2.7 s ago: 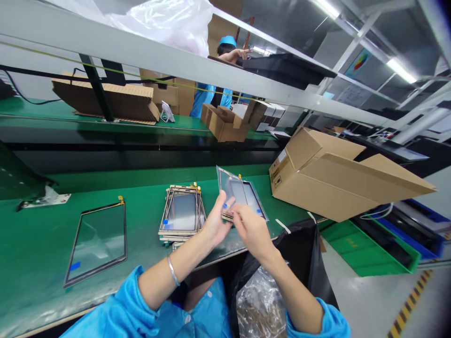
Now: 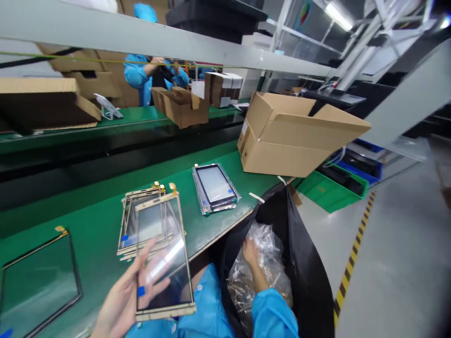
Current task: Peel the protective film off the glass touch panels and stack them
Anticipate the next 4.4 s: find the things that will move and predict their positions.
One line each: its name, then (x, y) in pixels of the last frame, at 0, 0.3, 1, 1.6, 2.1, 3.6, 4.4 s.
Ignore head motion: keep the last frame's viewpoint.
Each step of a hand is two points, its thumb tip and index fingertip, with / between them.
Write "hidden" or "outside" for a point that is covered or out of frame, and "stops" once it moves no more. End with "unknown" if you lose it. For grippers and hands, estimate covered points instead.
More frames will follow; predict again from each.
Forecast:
glass touch panel: (163, 255) (156, 271) (114, 329) outside outside (115, 257) (113, 257)
left hand: (140, 255)/(148, 240) (139, 277)/(154, 253) (103, 325)/(130, 298) outside/(126, 334) outside/(113, 325) (112, 270)/(119, 243) (94, 281)/(110, 250)

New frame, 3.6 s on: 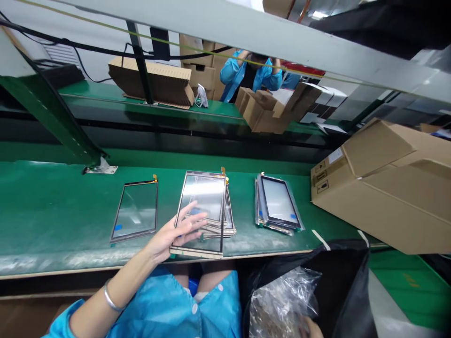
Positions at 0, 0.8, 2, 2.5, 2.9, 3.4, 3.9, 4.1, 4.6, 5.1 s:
glass touch panel: (202, 214) (203, 214) (195, 217) (168, 198) (56, 216) (23, 223) stops
glass touch panel: (209, 203) (209, 203) (209, 203) (209, 203) (209, 203) (209, 203) (211, 194) (209, 197) (190, 252) (181, 272)
left hand: (195, 222)/(196, 203) (187, 223)/(197, 207) (186, 235)/(187, 214) (167, 210)/(158, 193) (49, 215)/(36, 203) (174, 196)/(170, 202) (214, 187)/(213, 189) (212, 194)/(214, 190) (189, 239)/(201, 227) (182, 269)/(199, 258)

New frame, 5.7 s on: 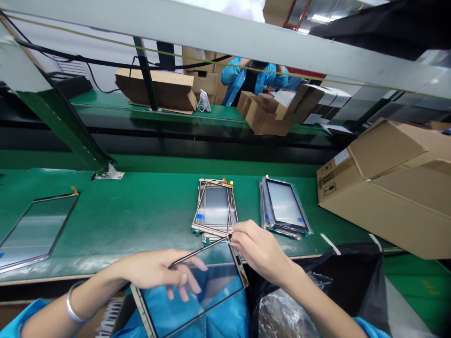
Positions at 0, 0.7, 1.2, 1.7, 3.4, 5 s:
glass touch panel: (192, 288) (187, 277) (191, 279) (203, 249) (199, 214) (189, 222)
left hand: (192, 280)/(207, 272) (189, 274)/(203, 267) (191, 278)/(209, 273) (202, 240)/(208, 234) (187, 216)/(192, 199) (179, 232)/(183, 214)
right hand: (236, 241)/(232, 245) (233, 240)/(229, 239) (235, 240)/(236, 249) (297, 284)/(296, 289) (286, 300)/(279, 299) (225, 257)/(225, 258)

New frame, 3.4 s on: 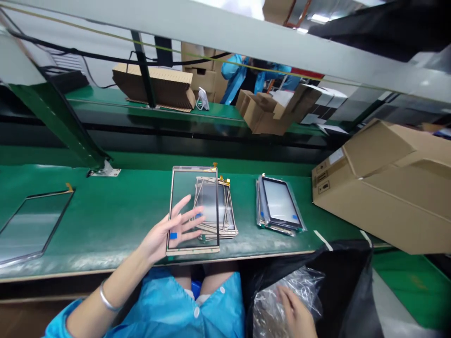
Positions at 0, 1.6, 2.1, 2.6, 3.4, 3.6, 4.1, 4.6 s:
glass touch panel: (195, 210) (182, 218) (168, 207) (96, 220) stops
glass touch panel: (214, 204) (214, 204) (214, 204) (214, 204) (217, 199) (216, 203) (204, 252) (185, 280)
left hand: (182, 213)/(188, 197) (174, 228)/(178, 211) (164, 213)/(163, 199) (92, 216)/(80, 203) (218, 192)/(219, 195) (213, 204)/(215, 199) (196, 250)/(205, 236) (195, 270)/(209, 260)
right hand: (279, 294)/(272, 293) (220, 253)/(220, 254) (260, 305)/(261, 321) (277, 271)/(276, 269) (225, 229)/(224, 219) (242, 217)/(235, 213) (240, 213)/(238, 228) (218, 234)/(215, 239)

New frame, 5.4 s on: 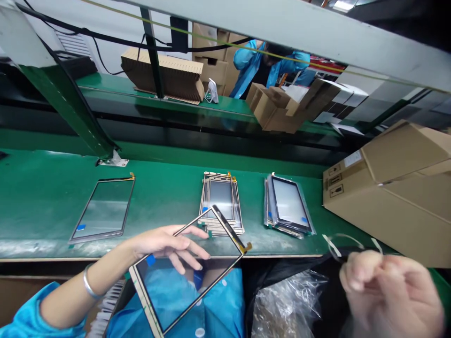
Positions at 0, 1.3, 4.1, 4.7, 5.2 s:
glass touch panel: (189, 270) (204, 209) outside (18, 208) (18, 208)
left hand: (193, 247)/(208, 240) (189, 205)/(193, 190) (36, 185)/(29, 182) (204, 201)/(201, 200) (205, 203)/(205, 204)
right hand: (351, 261)/(358, 266) (309, 291)/(306, 287) (262, 247)/(259, 243) (228, 218)/(228, 209) (239, 209)/(235, 204)

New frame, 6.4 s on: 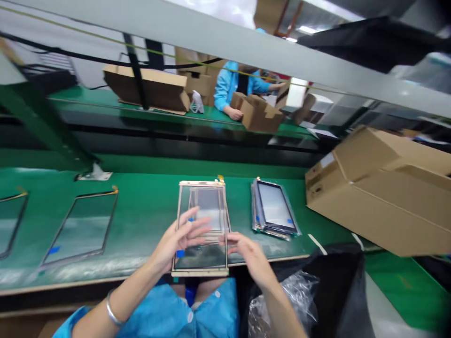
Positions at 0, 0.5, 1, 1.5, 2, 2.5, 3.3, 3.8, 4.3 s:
glass touch panel: (202, 228) (190, 270) (173, 288) (170, 299) (168, 303) (168, 296) (167, 291) (178, 263) (188, 217)
left hand: (194, 222)/(198, 210) (187, 260)/(199, 248) (174, 282)/(191, 273) (177, 282)/(193, 279) (177, 288)/(194, 282) (177, 289)/(192, 282) (175, 282)/(191, 277) (180, 253)/(191, 248) (177, 223)/(182, 206)
right hand: (235, 235)/(224, 232) (230, 225)/(231, 241) (207, 239)/(206, 246) (221, 246)/(217, 249) (218, 245)/(214, 251) (217, 244)/(212, 249) (213, 245)/(211, 249) (234, 288)/(232, 296) (280, 299)/(276, 296)

